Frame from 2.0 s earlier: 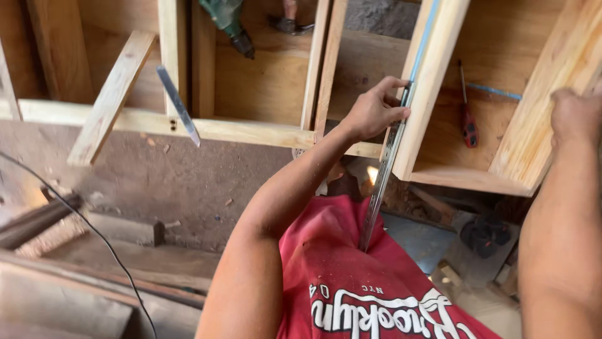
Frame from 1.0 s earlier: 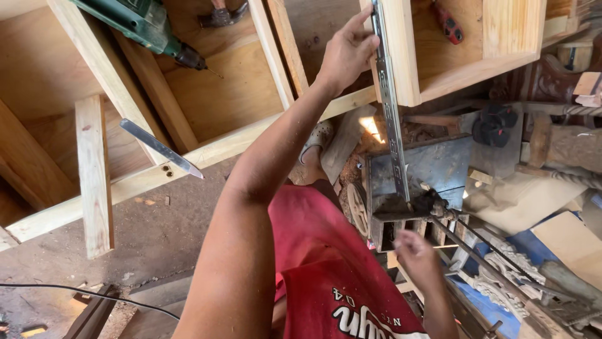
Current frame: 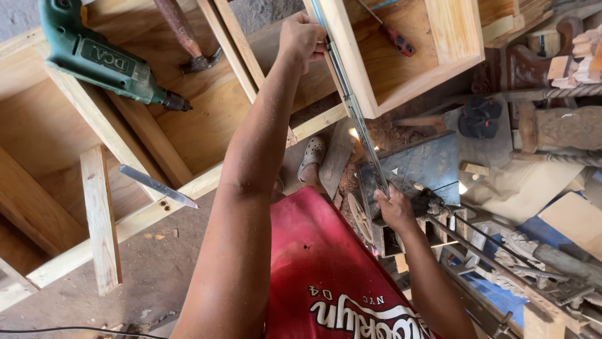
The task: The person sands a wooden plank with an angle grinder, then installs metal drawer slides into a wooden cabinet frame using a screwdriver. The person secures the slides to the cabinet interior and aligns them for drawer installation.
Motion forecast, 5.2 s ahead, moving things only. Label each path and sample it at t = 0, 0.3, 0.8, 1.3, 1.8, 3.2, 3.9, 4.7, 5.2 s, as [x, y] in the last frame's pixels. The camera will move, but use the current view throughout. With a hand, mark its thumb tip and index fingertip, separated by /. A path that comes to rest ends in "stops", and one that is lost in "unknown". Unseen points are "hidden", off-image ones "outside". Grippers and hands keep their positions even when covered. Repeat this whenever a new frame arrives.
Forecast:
metal drawer slide: [358, 121] [366, 140] [354, 178] [127, 154] [155, 245] [97, 337] outside outside outside
flat steel blade: [159, 186] [159, 186] [159, 186] [159, 186] [159, 186] [159, 186] [74, 212] [6, 273] [16, 275]
wooden drawer box: [404, 40] [404, 40] [404, 40] [404, 40] [385, 31] [341, 79] stops
left hand: [322, 32]/[320, 29] [322, 32]/[318, 29] [298, 139]/[296, 119] [187, 168]/[167, 145] [179, 244]/[183, 237] [107, 327]/[110, 327] outside outside outside
right hand: [378, 192]/[379, 191] [389, 213]/[398, 211] [383, 237]/[388, 218] [427, 76]/[426, 77] [419, 40]/[418, 41] [184, 188]/[190, 176] [85, 202]/[94, 202] [17, 265]/[25, 270] [76, 215]/[101, 200]

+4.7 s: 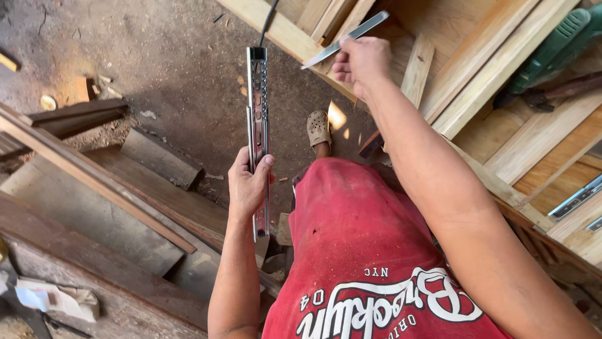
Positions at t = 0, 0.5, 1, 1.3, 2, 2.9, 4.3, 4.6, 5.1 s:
metal drawer slide: [259, 141] [270, 142] [370, 131] [389, 140] [378, 136] [460, 146] [460, 203] [466, 199] [468, 203]
short wooden strip: [411, 89] [411, 89] [447, 125] [478, 147] [469, 115] [486, 156] [470, 149] [482, 152] [487, 146]
left hand: [271, 158]/[266, 159] [283, 156]/[278, 158] [366, 157]/[360, 154] [390, 160]/[383, 157] [376, 154]/[374, 150] [454, 162]/[465, 151] [460, 89]/[481, 89] [438, 110]/[434, 103] [436, 113]/[432, 112]
right hand: [344, 42]/[341, 52] [403, 69]/[424, 84] [446, 107]/[451, 98] [480, 167]/[479, 139] [453, 146]/[483, 130] [468, 212]/[473, 194] [450, 256]/[449, 243] [460, 257]/[459, 244] [463, 259]/[467, 249]

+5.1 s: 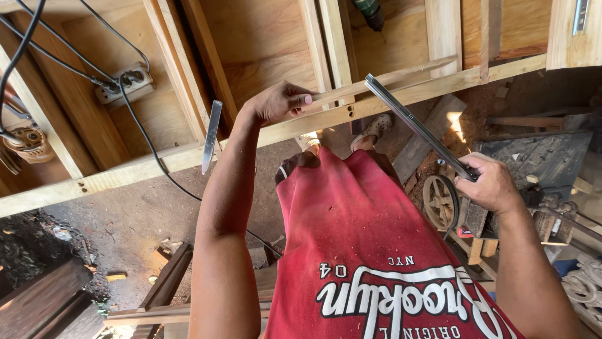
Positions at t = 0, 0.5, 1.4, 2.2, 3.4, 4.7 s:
metal drawer slide: [421, 128] [414, 134] [392, 102] [382, 107] [386, 110] [387, 114]
short wooden strip: [376, 84] [365, 109] [376, 94] [369, 97] [369, 103] [371, 105]
left hand: [314, 103]/[319, 98] [305, 100]/[307, 108] [314, 122]/[309, 97] [312, 120]/[301, 95] [313, 120]/[307, 94] [313, 120]/[305, 91]
right hand: [459, 178]/[458, 164] [461, 167]/[463, 154] [424, 115]/[423, 90] [434, 114]/[437, 96] [440, 115]/[444, 98] [443, 120]/[446, 103]

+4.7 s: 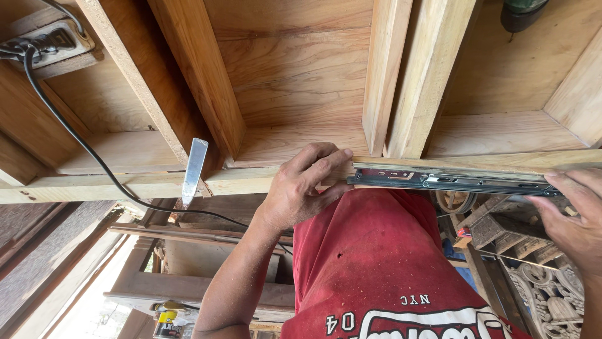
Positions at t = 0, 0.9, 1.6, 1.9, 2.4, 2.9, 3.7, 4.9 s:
metal drawer slide: [459, 183] [460, 183] [459, 179] [457, 180] [454, 182] [455, 177] [519, 217] [519, 217]
short wooden strip: [442, 170] [443, 171] [443, 166] [438, 166] [435, 167] [435, 163] [438, 158] [438, 158]
left hand: [350, 190]/[350, 152] [349, 191]/[354, 162] [348, 189]/[352, 159] [345, 187]/[351, 157] [345, 185]/[349, 157] [345, 185]/[349, 156] [499, 311]/[521, 312] [505, 269]/[509, 263]
right hand: [529, 195]/[550, 178] [529, 196]/[550, 178] [529, 195]/[552, 176] [526, 200]/[551, 176] [529, 198]/[549, 173] [527, 196]/[550, 172] [498, 280]/[514, 262] outside

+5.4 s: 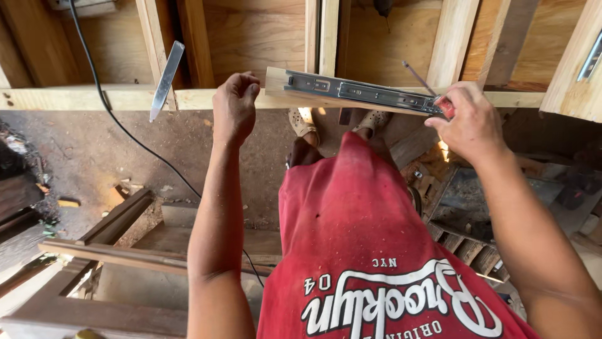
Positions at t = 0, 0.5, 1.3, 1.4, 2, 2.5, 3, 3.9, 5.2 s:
metal drawer slide: [369, 93] [376, 99] [413, 91] [413, 90] [407, 65] [403, 63] [407, 63] [407, 67] [408, 72]
short wooden strip: [350, 96] [350, 100] [382, 97] [384, 97] [385, 81] [384, 77] stops
red-handled screwdriver: [435, 96] [421, 104] [458, 87] [461, 86] [411, 97] stops
left hand: [256, 86]/[258, 83] [266, 99]/[268, 97] [302, 113]/[303, 109] [296, 112]/[297, 108] [310, 99]/[305, 73] [319, 101]/[318, 71] [319, 97]/[323, 71] [320, 99]/[321, 68] [319, 99]/[322, 73]
right hand: [427, 123]/[444, 104] [414, 122]/[438, 68] [453, 106]/[472, 55] [454, 106]/[473, 55] [403, 113]/[412, 75] [404, 108]/[410, 78] stops

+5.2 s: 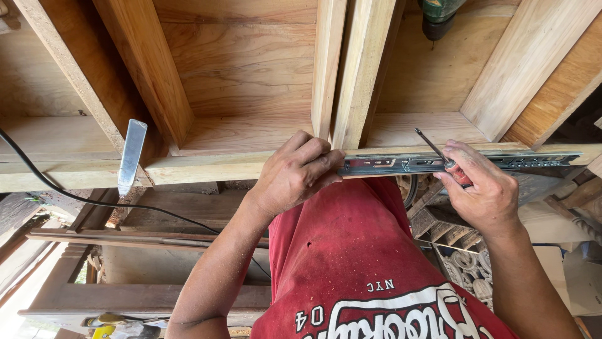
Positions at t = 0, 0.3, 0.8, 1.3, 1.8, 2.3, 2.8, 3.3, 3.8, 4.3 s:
metal drawer slide: [456, 163] [456, 164] [458, 164] [461, 164] [461, 164] [461, 164] [469, 165] [463, 147] stops
short wooden strip: [423, 153] [421, 154] [421, 158] [422, 159] [422, 159] [422, 159] [421, 164] [392, 144] stops
red-handled screwdriver: [447, 163] [447, 162] [449, 159] [458, 206] [452, 260] [497, 274] [445, 268] [405, 246] [403, 243] [401, 235]
small screw: hidden hidden hidden hidden [387, 225] [413, 230] hidden hidden hidden hidden
left hand: [338, 181]/[343, 155] [338, 182]/[344, 155] [287, 154]/[302, 131] [317, 182]/[319, 175] [376, 222]/[384, 221] [410, 231]/[411, 224] [378, 184]/[385, 179] [370, 155]/[377, 153] stops
right hand: [439, 173]/[449, 148] [439, 173]/[448, 148] [438, 172]/[452, 145] [458, 215]/[469, 195] [470, 271]/[472, 261] [515, 283]/[519, 277] [450, 270]/[467, 281] [409, 246]/[418, 255] [408, 242]/[415, 252] [408, 235]/[413, 245]

